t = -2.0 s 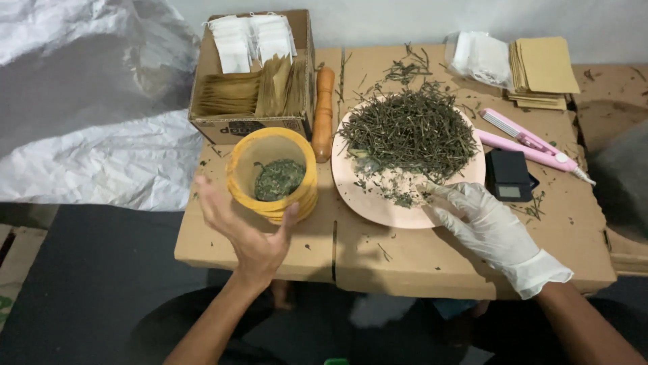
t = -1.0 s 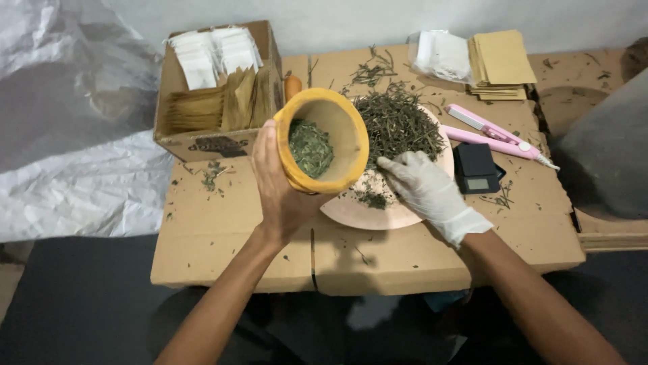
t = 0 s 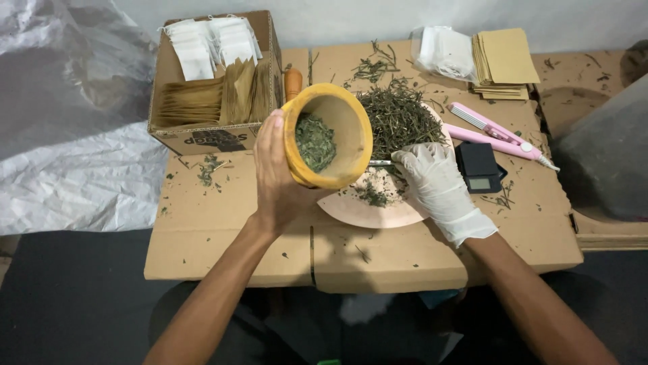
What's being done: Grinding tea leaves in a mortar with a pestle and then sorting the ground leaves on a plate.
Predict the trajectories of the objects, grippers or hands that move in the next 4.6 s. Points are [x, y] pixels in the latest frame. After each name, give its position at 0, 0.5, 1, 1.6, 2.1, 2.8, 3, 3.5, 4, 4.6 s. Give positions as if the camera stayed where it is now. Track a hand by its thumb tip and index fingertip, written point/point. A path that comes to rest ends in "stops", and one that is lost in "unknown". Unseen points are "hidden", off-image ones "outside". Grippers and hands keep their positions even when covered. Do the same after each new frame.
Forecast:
yellow wooden mortar: [324, 137] [324, 136] [322, 136] [319, 136] [320, 137] [316, 134] [313, 133] [310, 133] [313, 135] [323, 141]
metal spoon: [381, 162] [389, 126] [402, 110] [410, 171] [377, 179] [383, 164] [396, 180] [434, 154] [422, 178] [408, 171]
ground green tea leaves: [314, 142] [312, 143] [310, 143] [307, 143] [309, 144] [305, 141] [302, 141] [300, 141] [303, 142] [311, 146]
left hand: [348, 180]/[280, 121] [348, 175]/[277, 121] [347, 176]/[275, 121] [343, 178]/[268, 122] [343, 177]/[271, 123] [338, 172]/[266, 119] [335, 172]/[263, 119] [335, 176]/[261, 123] [337, 179]/[263, 125] [340, 179]/[273, 125]
right hand: [398, 169]/[396, 158] [409, 141]/[407, 133] [430, 128]/[429, 114] [437, 186]/[433, 182] [388, 194]/[380, 184] [404, 184]/[404, 180] [412, 194]/[407, 184] [474, 161]/[460, 152] [435, 180]/[429, 184] [419, 181]/[415, 176]

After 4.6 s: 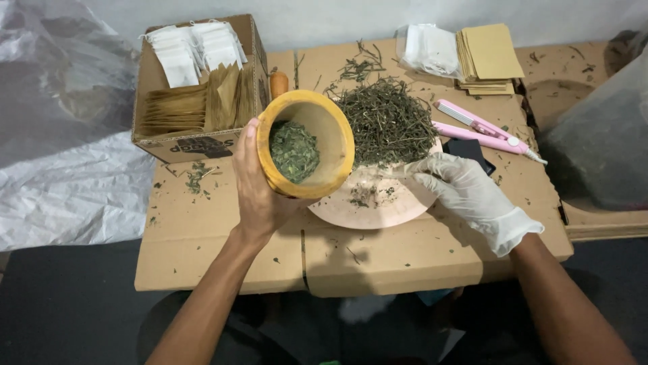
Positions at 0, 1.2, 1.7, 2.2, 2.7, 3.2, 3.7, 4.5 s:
yellow wooden mortar: [305, 145] [310, 154] [315, 157] [323, 163] [330, 168] [331, 169] [323, 163] [322, 161]
metal spoon: [392, 171] [492, 104] [454, 119] [361, 157] [354, 161] [352, 165] [356, 172] [361, 163]
ground green tea leaves: [294, 151] [299, 157] [305, 160] [324, 165] [343, 174] [344, 173] [344, 171] [346, 178]
left hand: [326, 182]/[252, 132] [316, 181]/[258, 142] [327, 191]/[265, 143] [348, 206]/[302, 148] [360, 203]/[335, 154] [355, 201]/[335, 157] [344, 200]/[335, 158] [342, 190]/[340, 159]
right hand: [405, 180]/[401, 175] [482, 132]/[498, 129] [467, 132]/[454, 136] [423, 162]/[371, 156] [381, 178]/[386, 195] [367, 179]/[373, 188] [369, 181]/[377, 185] [384, 174]/[390, 173]

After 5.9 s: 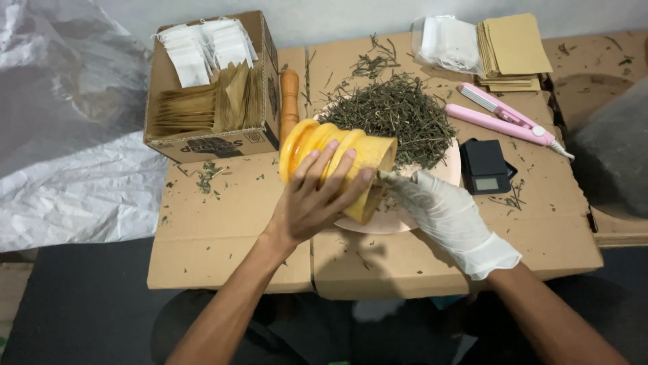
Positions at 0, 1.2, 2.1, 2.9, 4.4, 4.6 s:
yellow wooden mortar: [339, 166] [342, 164] [330, 161] [322, 155] [329, 157] [322, 153]
metal spoon: [380, 177] [389, 172] [384, 172] [383, 179] [364, 179] [366, 170]
left hand: [362, 208]/[370, 170] [354, 192]/[375, 177] [349, 196]/[356, 168] [336, 192]/[346, 162] [339, 195]/[355, 174] [333, 191]/[348, 167]
right hand: [401, 197]/[391, 184] [403, 194]/[406, 186] [408, 191]/[404, 176] [412, 186]/[412, 179] [373, 180]/[380, 191] [381, 183]/[386, 188]

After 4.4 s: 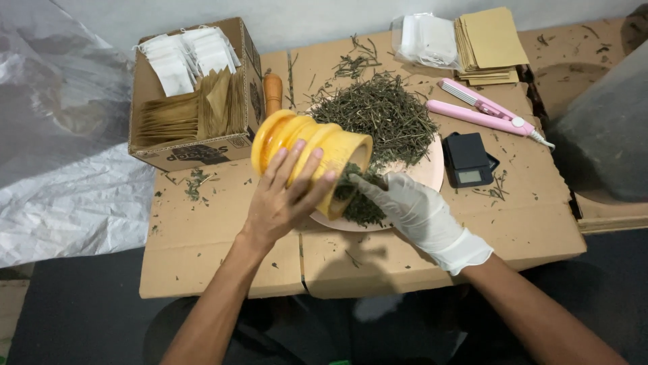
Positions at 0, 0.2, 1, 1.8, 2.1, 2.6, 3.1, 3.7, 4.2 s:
yellow wooden mortar: [313, 159] [306, 156] [311, 156] [295, 150] [298, 152] [286, 148] [288, 151] [313, 161] [308, 157]
metal spoon: [349, 179] [351, 170] [344, 184] [349, 177] [346, 172] [348, 180] [355, 165] [350, 175] [350, 176]
left hand: [325, 196]/[339, 175] [319, 193]/[332, 168] [323, 193]/[340, 174] [308, 173]/[325, 159] [313, 178]/[323, 160] [304, 173]/[305, 153] [302, 174]/[299, 154] [321, 186]/[331, 172] [320, 183]/[334, 171]
right hand: [357, 180]/[366, 191] [364, 182]/[372, 188] [365, 198]/[366, 190] [389, 205]/[377, 192] [390, 193]/[365, 175] [394, 191]/[373, 174] [398, 188]/[380, 174] [381, 189]/[369, 178] [383, 188]/[375, 181]

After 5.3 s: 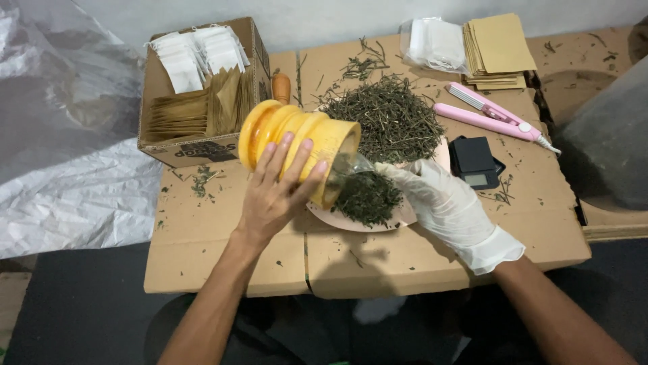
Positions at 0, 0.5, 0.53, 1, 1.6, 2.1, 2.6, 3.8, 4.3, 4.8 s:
yellow wooden mortar: [301, 150] [294, 146] [294, 145] [299, 149] [294, 143] [291, 142] [286, 157] [227, 188] stops
metal spoon: [366, 165] [362, 175] [362, 175] [367, 166] [372, 158] [383, 155] [389, 149] [408, 137] [402, 167] [383, 173]
left hand: [316, 177]/[333, 162] [310, 169]/[325, 154] [310, 168]/[325, 154] [321, 173]/[331, 155] [318, 162]/[328, 147] [310, 162]/[315, 143] [316, 190]/[231, 150] [343, 230]/[336, 210] [314, 202]/[322, 169] [313, 199]/[323, 164]
right hand: [394, 182]/[395, 184] [398, 185]/[399, 186] [401, 186]/[397, 183] [404, 188]/[385, 170] [410, 180]/[394, 163] [421, 176]/[408, 161] [417, 171]/[410, 158] [430, 173]/[427, 158] [426, 178]/[416, 173] [410, 190]/[401, 178]

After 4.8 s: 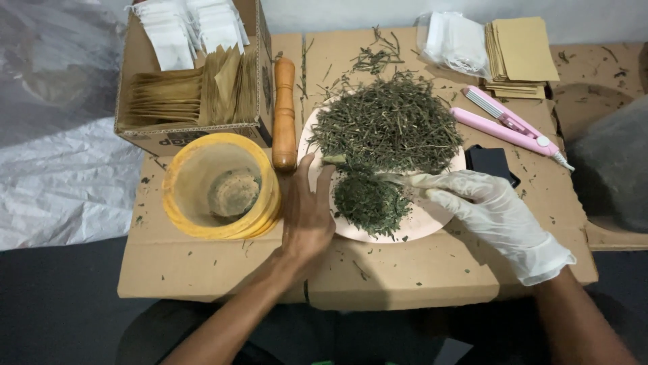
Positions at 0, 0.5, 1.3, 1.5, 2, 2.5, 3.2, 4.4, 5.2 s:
metal spoon: [398, 179] [393, 180] [411, 194] [413, 214] [398, 202] [410, 198] [411, 195] [410, 218] [408, 209]
left hand: [313, 198]/[328, 163] [327, 211]/[329, 159] [305, 195]/[329, 166] [304, 199]/[332, 165] [306, 193]/[332, 164] [348, 197]/[343, 189] [338, 189]/[344, 183] [345, 188]/[347, 180] [340, 184]/[344, 178]
right hand: [428, 200]/[416, 186] [423, 205]/[410, 193] [450, 221]/[441, 203] [453, 229]/[442, 214] [431, 220]/[424, 202] [442, 207]/[436, 199] [446, 204]/[440, 194] [446, 208]/[435, 208] [449, 203]/[439, 196]

